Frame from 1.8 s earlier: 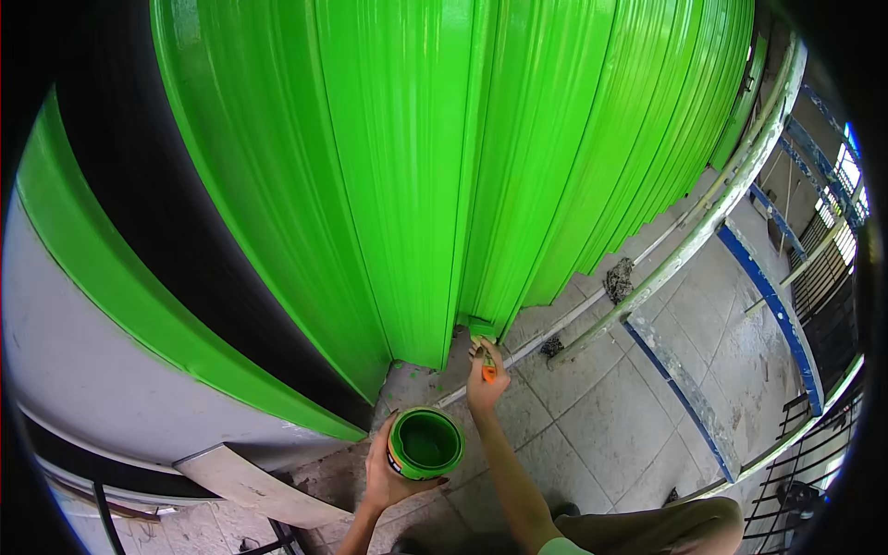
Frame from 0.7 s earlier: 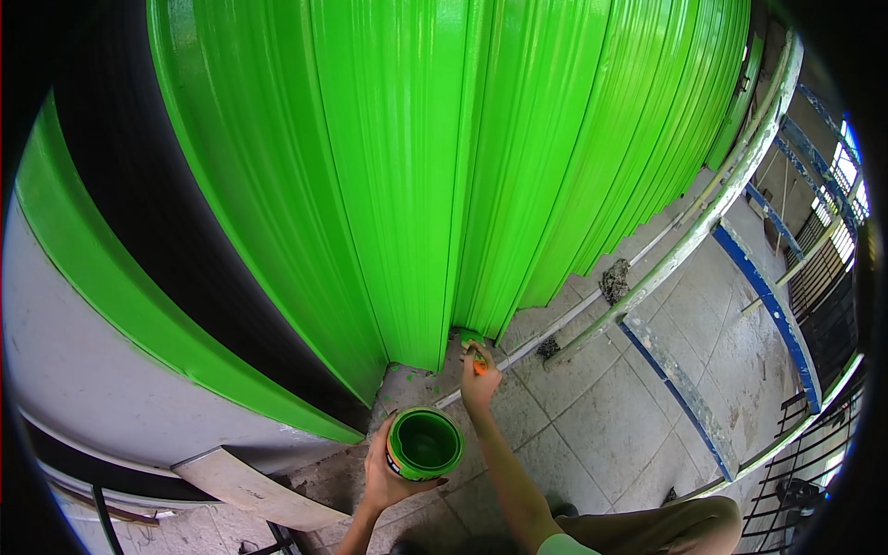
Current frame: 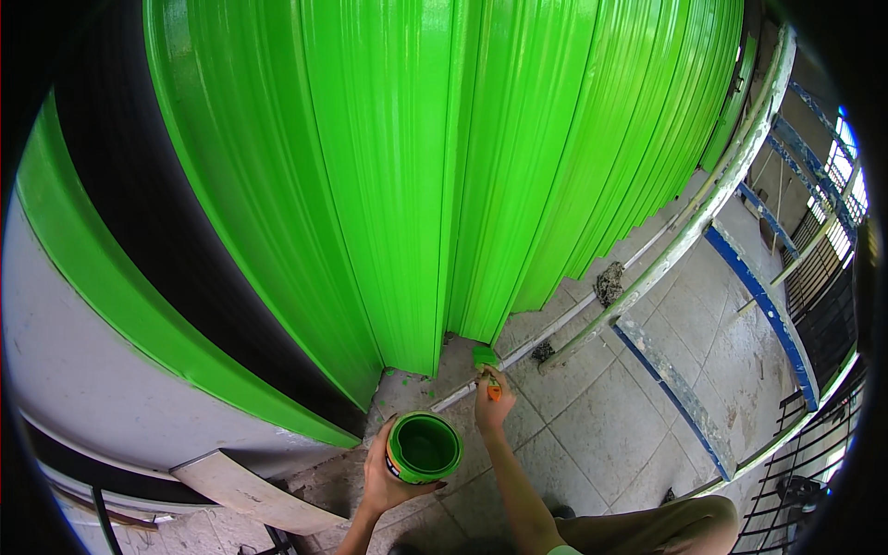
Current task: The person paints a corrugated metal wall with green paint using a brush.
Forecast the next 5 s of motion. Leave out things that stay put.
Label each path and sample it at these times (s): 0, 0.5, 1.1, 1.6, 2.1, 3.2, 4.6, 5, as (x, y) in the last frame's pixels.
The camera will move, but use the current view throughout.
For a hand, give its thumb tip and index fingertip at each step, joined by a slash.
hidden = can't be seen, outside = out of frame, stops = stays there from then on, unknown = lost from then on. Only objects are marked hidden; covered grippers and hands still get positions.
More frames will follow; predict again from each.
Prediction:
paintbrush with orange-tipped handle: (490, 373) (524, 414) (439, 464) (442, 464) (446, 469) (497, 416) (495, 353) (486, 382)
left hand: (439, 479)/(397, 419) (437, 478)/(394, 419) (424, 476)/(404, 435) (423, 477)/(400, 434) (420, 476)/(388, 427) (433, 467)/(376, 410) (431, 476)/(377, 418) (433, 478)/(379, 418)
right hand: (485, 372)/(490, 364) (546, 409)/(535, 406) (433, 464)/(445, 452) (441, 463)/(441, 456) (460, 488)/(429, 464) (528, 431)/(513, 424) (488, 354)/(489, 349) (481, 383)/(481, 377)

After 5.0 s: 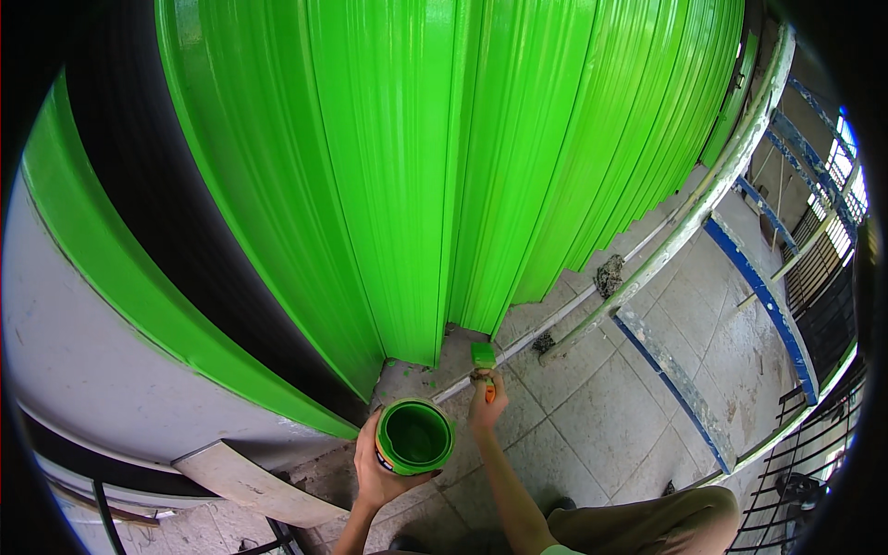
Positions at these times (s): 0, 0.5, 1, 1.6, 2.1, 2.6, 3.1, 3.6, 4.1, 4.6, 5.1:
paintbrush with orange-tipped handle: (486, 375) (483, 373) (479, 356) (469, 352) (501, 320) (486, 372) (524, 316) (513, 319) (509, 343) (554, 248) (495, 337)
right hand: (481, 375)/(481, 369) (479, 373)/(479, 366) (476, 355)/(476, 347) (461, 366)/(464, 356) (491, 335)/(496, 321) (481, 375)/(481, 368) (516, 336)/(519, 322) (509, 314)/(508, 309) (503, 359)/(505, 346) (543, 257)/(543, 244) (488, 339)/(489, 333)

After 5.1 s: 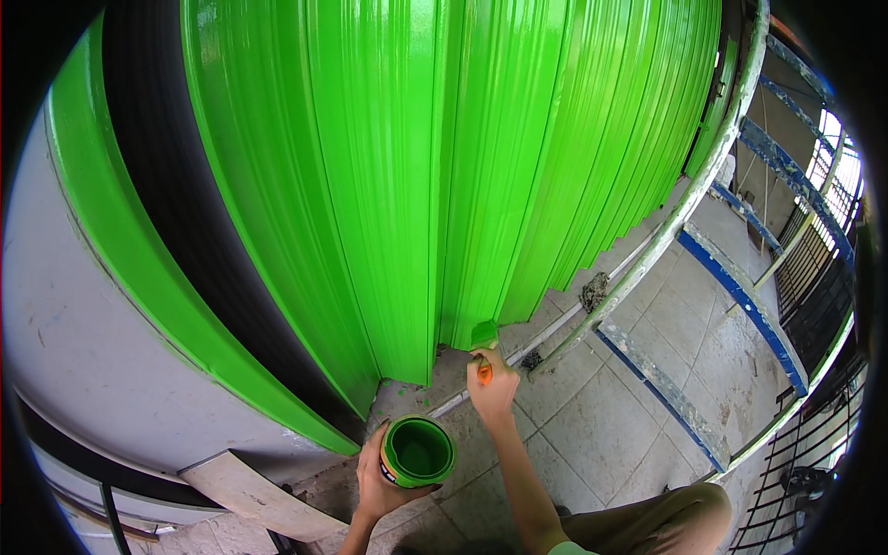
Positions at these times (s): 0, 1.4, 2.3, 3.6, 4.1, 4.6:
open can of green paint: (416, 454) (406, 451) (399, 444) (395, 436) (398, 446) (393, 448)
paintbrush with orange-tipped handle: (484, 354) (439, 448) (434, 466) (487, 421) (475, 388) (460, 373)
left hand: (435, 484)/(386, 426) (420, 471)/(397, 425) (413, 468)/(374, 419) (424, 465)/(358, 412) (421, 478)/(363, 421) (419, 480)/(358, 423)
right hand: (477, 356)/(479, 351) (431, 438)/(456, 442) (456, 482)/(419, 459) (523, 433)/(504, 416) (469, 404)/(470, 394) (448, 384)/(456, 375)

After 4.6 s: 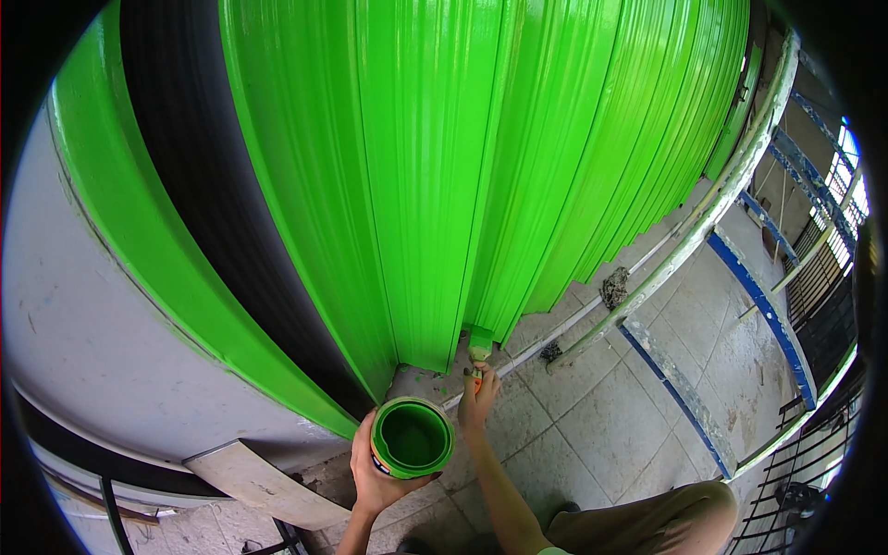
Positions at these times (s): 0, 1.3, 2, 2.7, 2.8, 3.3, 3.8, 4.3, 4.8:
paintbrush with orange-tipped handle: (479, 362) (486, 356) (505, 290) (509, 281) (514, 264) (497, 355) (561, 244) (522, 322) (554, 243)
right hand: (466, 373)/(474, 364) (477, 376)/(484, 362) (489, 324)/(501, 302) (497, 293)/(506, 278) (495, 292)/(510, 271) (485, 365)/(494, 351) (542, 279)/(558, 255) (513, 332)/(517, 322) (541, 273)/(553, 251)

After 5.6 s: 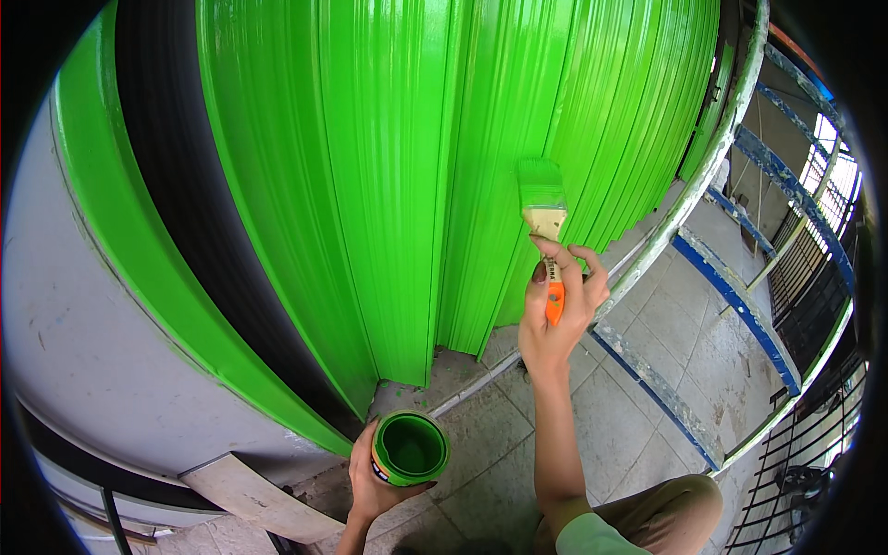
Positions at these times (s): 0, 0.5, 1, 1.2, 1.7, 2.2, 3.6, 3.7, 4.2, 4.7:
open can of green paint: (409, 448) (412, 451) (403, 449) (401, 453) (401, 449) (402, 445) (409, 426) (408, 424) (407, 419) (400, 442)
paintbrush with orange-tipped handle: (547, 237) (500, 379) (454, 444) (437, 449) (447, 443) (446, 459) (477, 440) (477, 437) (477, 420) (483, 319)
left hand: (430, 481)/(376, 421) (432, 482)/(381, 424) (412, 471)/(393, 423) (408, 473)/(396, 429) (409, 472)/(393, 423) (410, 470)/(376, 419) (439, 463)/(372, 392) (442, 463)/(375, 390) (438, 460)/(368, 383) (431, 482)/(361, 409)
right hand: (535, 270)/(543, 249) (504, 383)/(505, 375) (458, 437)/(464, 440) (432, 449)/(446, 447) (443, 450)/(455, 442) (460, 475)/(432, 459) (504, 467)/(489, 451) (502, 469)/(489, 453) (513, 452)/(497, 433) (471, 333)/(480, 322)

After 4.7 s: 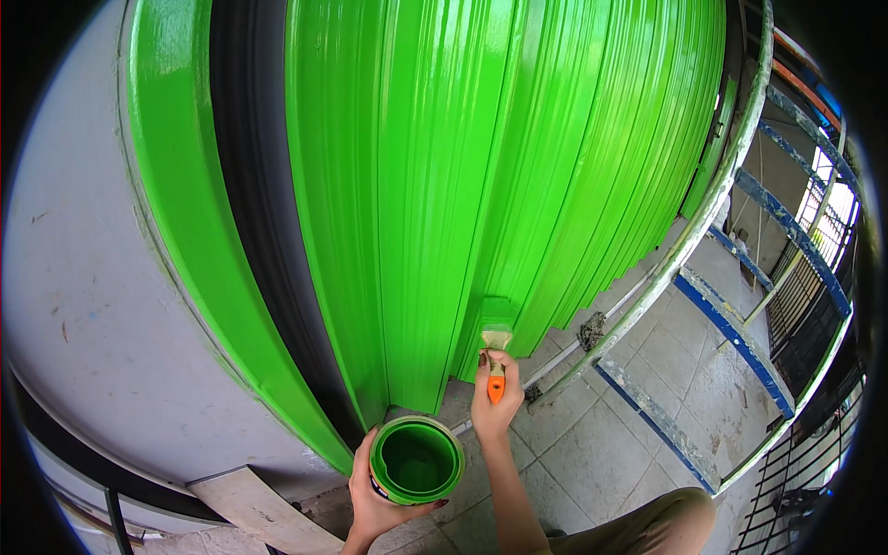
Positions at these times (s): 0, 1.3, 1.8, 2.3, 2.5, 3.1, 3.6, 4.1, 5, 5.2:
open can of green paint: (415, 462) hidden (415, 475) (420, 470) (415, 471) (412, 440) (420, 424) (492, 413) (474, 407) (492, 417)
paintbrush with orange-tipped handle: (497, 350) (517, 274) (508, 362) (585, 208) (534, 309) (617, 137) (521, 331) (636, 65) (663, 279) (611, 374)
right hand: (484, 362)/(493, 352) (499, 273)/(508, 274) (500, 361)/(504, 363) (569, 213)/(577, 217) (521, 321)/(529, 321) (602, 129)/(602, 147) (509, 324)/(517, 330) (629, 47)/(628, 68) (672, 221)/(672, 257) (601, 354)/(610, 373)

